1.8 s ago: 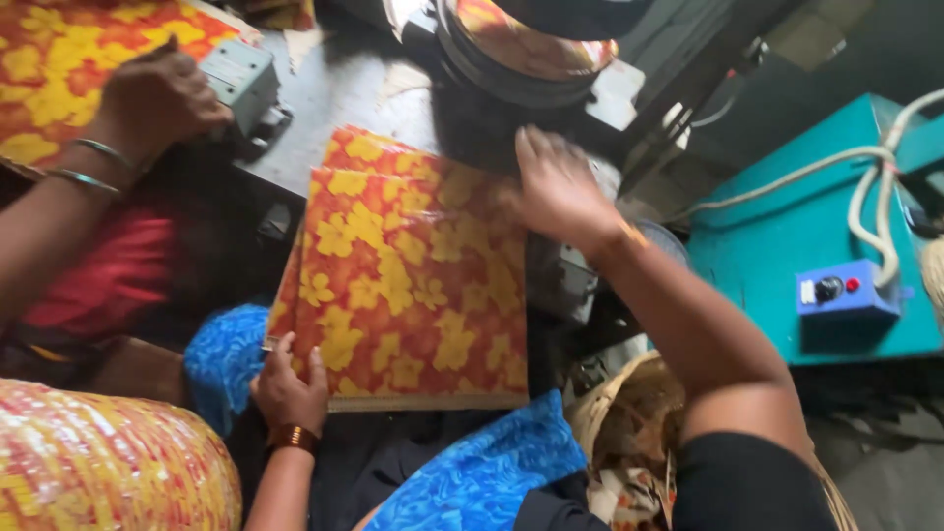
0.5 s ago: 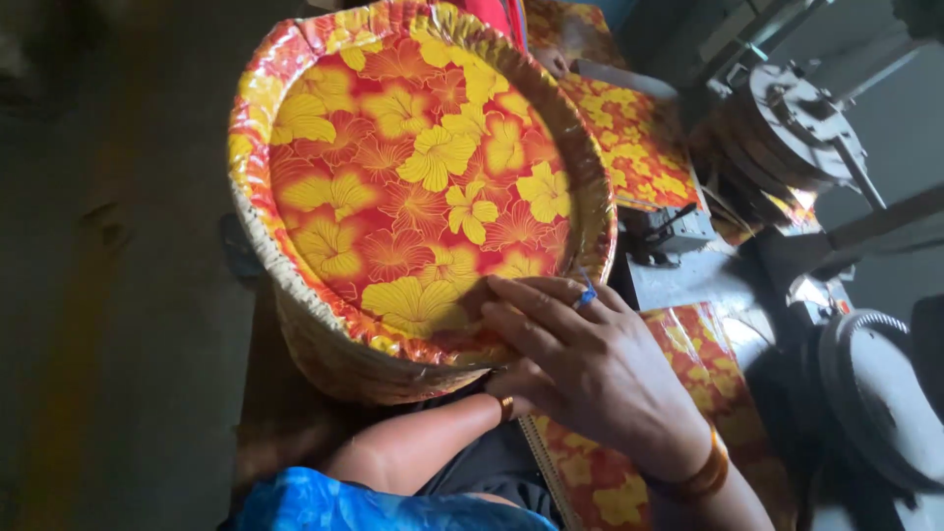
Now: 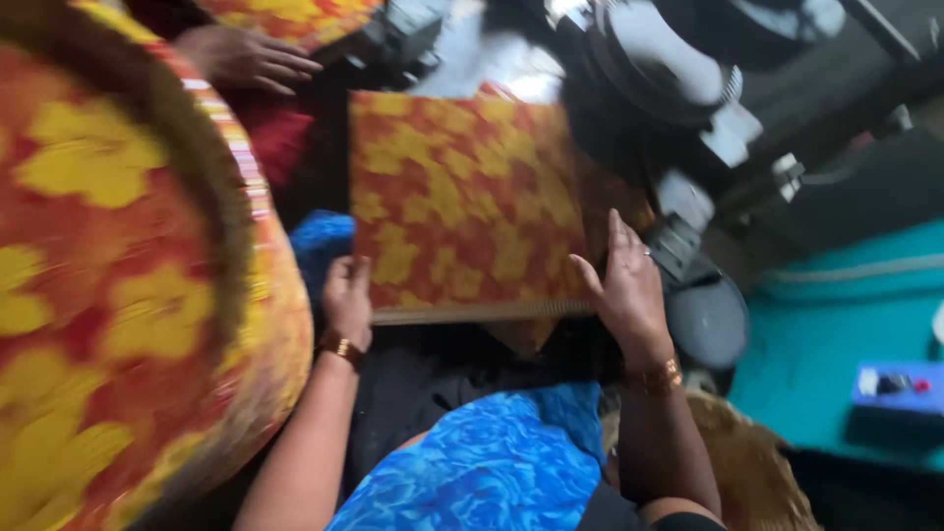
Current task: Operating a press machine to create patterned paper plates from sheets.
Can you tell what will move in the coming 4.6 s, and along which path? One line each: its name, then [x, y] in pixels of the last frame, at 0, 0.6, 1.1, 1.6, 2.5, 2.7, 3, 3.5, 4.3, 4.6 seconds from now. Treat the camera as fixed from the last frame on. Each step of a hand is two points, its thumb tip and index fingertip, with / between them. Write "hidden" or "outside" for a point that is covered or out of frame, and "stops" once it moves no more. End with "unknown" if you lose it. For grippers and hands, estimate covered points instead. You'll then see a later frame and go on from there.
red and yellow floral paper sheet / plate: [465, 204] [534, 179] [638, 153] [729, 112] [695, 108] [684, 100] [686, 104] [702, 114] stops
black press control lever: hidden [716, 299] [716, 299] [716, 299] [716, 299] [716, 299] [716, 299] [716, 299] [693, 290] [674, 330]
left hand: [366, 260]/[369, 265] [419, 273]/[399, 246] [426, 269]/[380, 239] [414, 270]/[376, 243] [407, 266]/[375, 238] [406, 269]/[375, 239] [404, 271]/[374, 237] [400, 270]/[371, 237] [388, 270]/[363, 239] [390, 272]/[366, 240]
right hand: [571, 258]/[605, 212] [641, 254]/[636, 250] [714, 221]/[709, 219] [671, 122]/[669, 115] [651, 124]/[642, 127] [654, 129]/[648, 129] [653, 128]/[646, 122] [610, 204]/[608, 195] [654, 247]/[629, 238] [632, 296]/[610, 276]

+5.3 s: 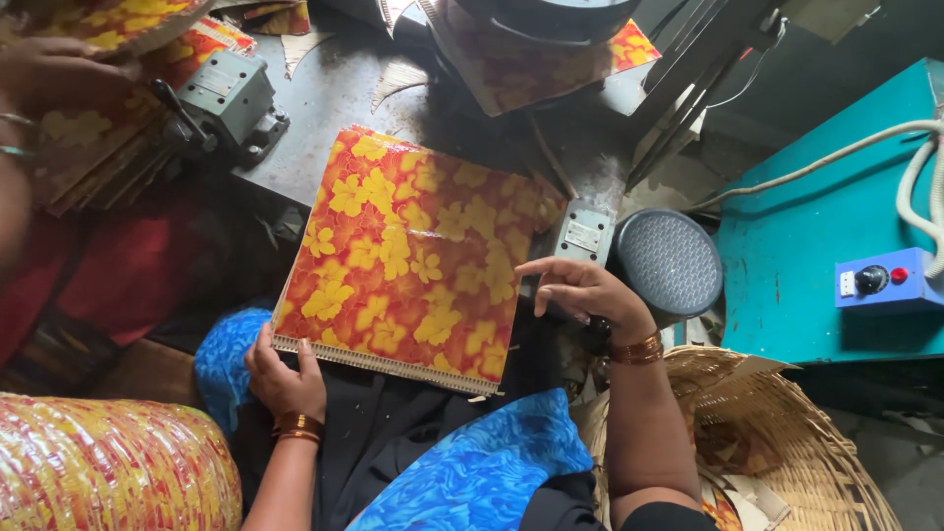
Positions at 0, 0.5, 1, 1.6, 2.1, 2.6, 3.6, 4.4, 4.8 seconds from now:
black press control lever: [594, 323] [593, 322] [594, 320] [593, 321] [606, 281] [606, 281] [606, 281] [613, 238] [618, 201]
left hand: [306, 342]/[264, 324] [307, 342]/[264, 324] [307, 343]/[264, 324] [307, 343]/[260, 325] [310, 344]/[264, 327] [306, 340]/[270, 325] [295, 340]/[282, 334] stops
right hand: [551, 289]/[521, 271] [551, 287]/[522, 266] [552, 284]/[525, 262] [553, 285]/[528, 262] [662, 256]/[668, 242] [502, 340]/[516, 306] [542, 298]/[554, 262] [596, 207]/[600, 205] [606, 179]/[609, 183]

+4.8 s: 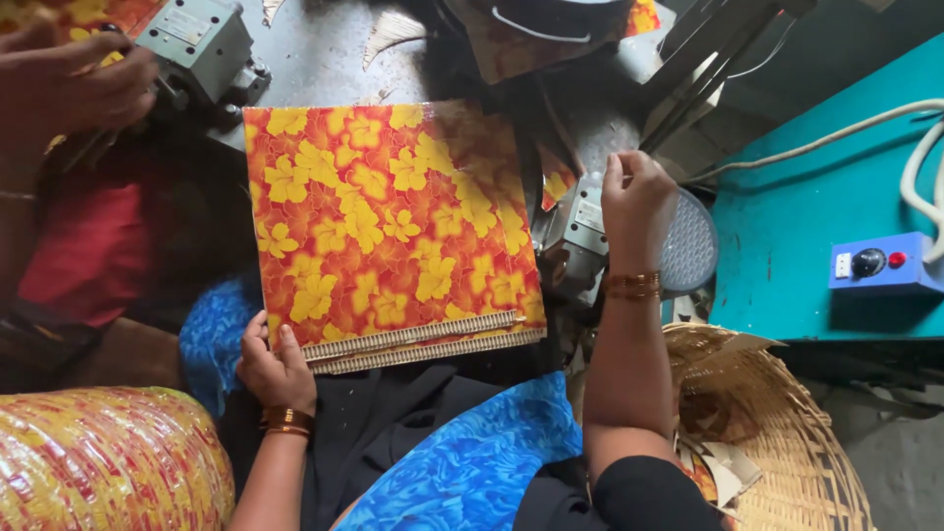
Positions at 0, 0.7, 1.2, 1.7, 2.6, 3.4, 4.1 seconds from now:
red and yellow floral paper sheet / plate: [531, 50] [531, 50] [531, 50] [531, 50] [531, 50] [361, 113] hidden
red and yellow floral paper sheet: [391, 229] [388, 231] [387, 228] [387, 230] [375, 235] [371, 242] [351, 217]
black press control lever: [627, 180] [623, 184] [619, 183] [613, 210] [600, 273] stops
left hand: [288, 328]/[265, 314] [286, 327]/[266, 314] [284, 322]/[268, 310] [280, 321]/[264, 310] [282, 318]/[267, 308] [295, 320]/[272, 305] [313, 313]/[292, 296]
right hand: [614, 156]/[617, 161] [608, 157]/[611, 160] [607, 160]/[610, 163] [582, 199]/[599, 189] [424, 189]/[425, 175] [455, 194]/[451, 180] outside

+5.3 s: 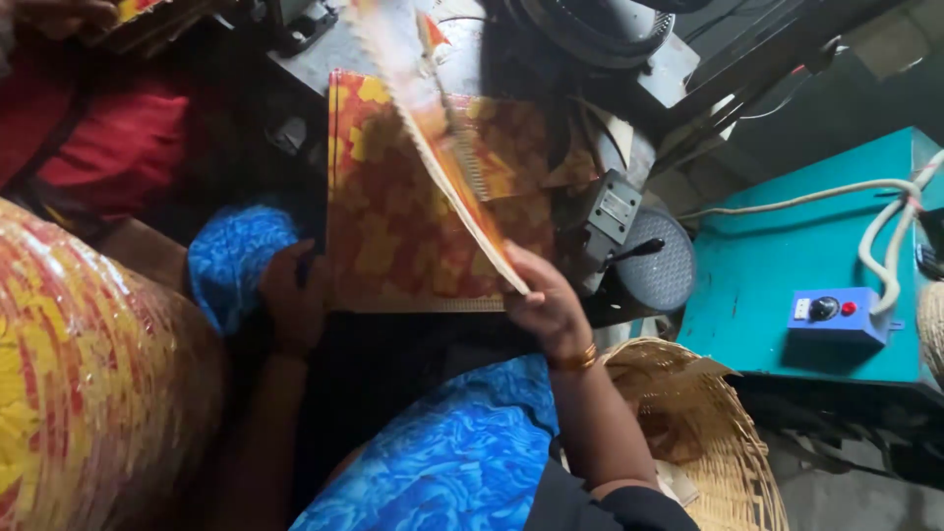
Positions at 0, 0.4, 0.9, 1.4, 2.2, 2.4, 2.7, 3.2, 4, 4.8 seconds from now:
red and yellow floral paper sheet: [435, 148] [313, 111] [616, 31] [628, 34] [595, 24] stops
left hand: [310, 258]/[310, 248] [336, 270]/[320, 261] [330, 271]/[318, 257] [322, 272]/[311, 257] [321, 266]/[310, 249] [322, 264]/[311, 248] [315, 264]/[304, 249] [311, 262]/[302, 248] [308, 263]/[300, 247] [324, 265]/[301, 236]
right hand: [517, 253]/[497, 241] [528, 217]/[502, 189] [583, 79]/[582, 75] [582, 56]/[583, 54] [596, 153]/[616, 145] [615, 201]/[605, 192] [561, 280]/[544, 259] [554, 279]/[548, 248] [557, 284]/[552, 250] [553, 291]/[554, 258]

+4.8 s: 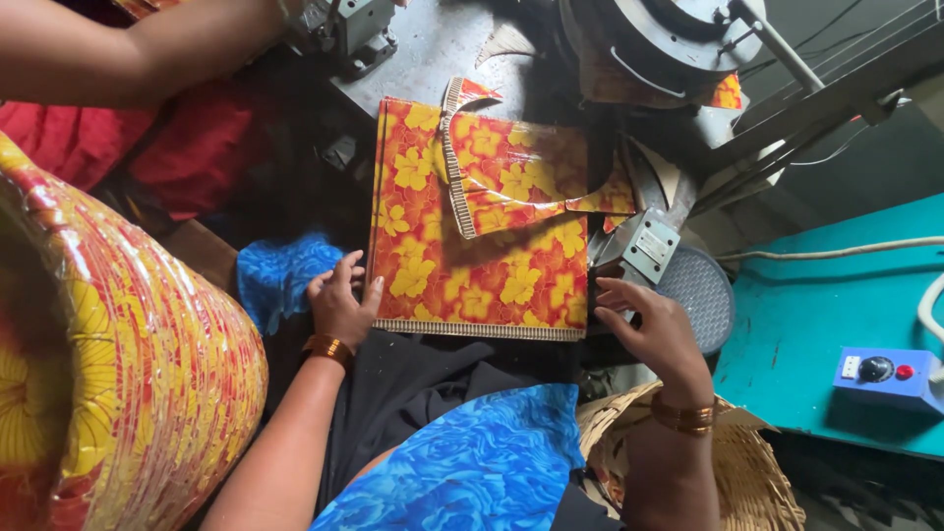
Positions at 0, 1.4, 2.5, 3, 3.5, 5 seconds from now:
left hand: [380, 281]/[361, 253] [396, 274]/[367, 246] [359, 285]/[346, 261] [350, 282]/[343, 265] [355, 288]/[334, 270] [337, 281]/[325, 266]
right hand: [600, 311]/[601, 279] [517, 208]/[517, 203] unknown

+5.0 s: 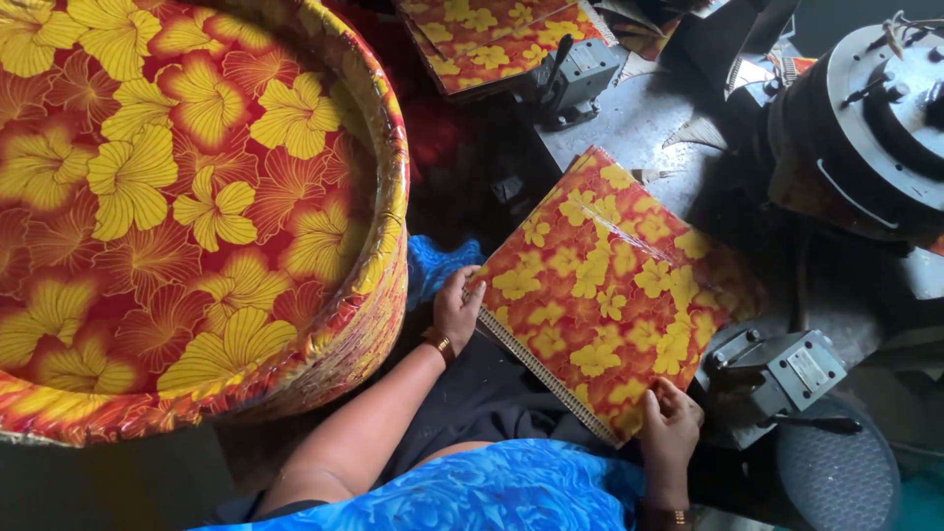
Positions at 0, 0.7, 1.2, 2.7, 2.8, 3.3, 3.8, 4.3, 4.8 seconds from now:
red and yellow floral paper sheet: [819, 199] [819, 199] [819, 199] [819, 199] [819, 199] [819, 199] [819, 199] [839, 206] [830, 182]
red and yellow floral paper sheet: [605, 292] [606, 298] [627, 303] [596, 297] [598, 298] [610, 312] [599, 311] [596, 304] [596, 304]
black press control lever: [830, 425] [830, 425] [830, 425] [822, 365] [822, 364] [825, 391] [829, 419] [781, 438] [781, 438]
left hand: [483, 283]/[478, 268] [489, 288]/[476, 272] [486, 284]/[481, 273] [464, 280]/[460, 286] [466, 279]/[462, 284] [479, 289]/[474, 294] [482, 293]/[476, 288] [486, 281]/[480, 278] [485, 284]/[479, 281]
right hand: [649, 392]/[667, 381] [683, 382]/[679, 377] [660, 386]/[648, 382] [826, 348]/[820, 344] [828, 348]/[823, 346] [845, 377]/[840, 369] [828, 386]/[828, 390] [741, 253]/[760, 226] [647, 276]/[646, 272]

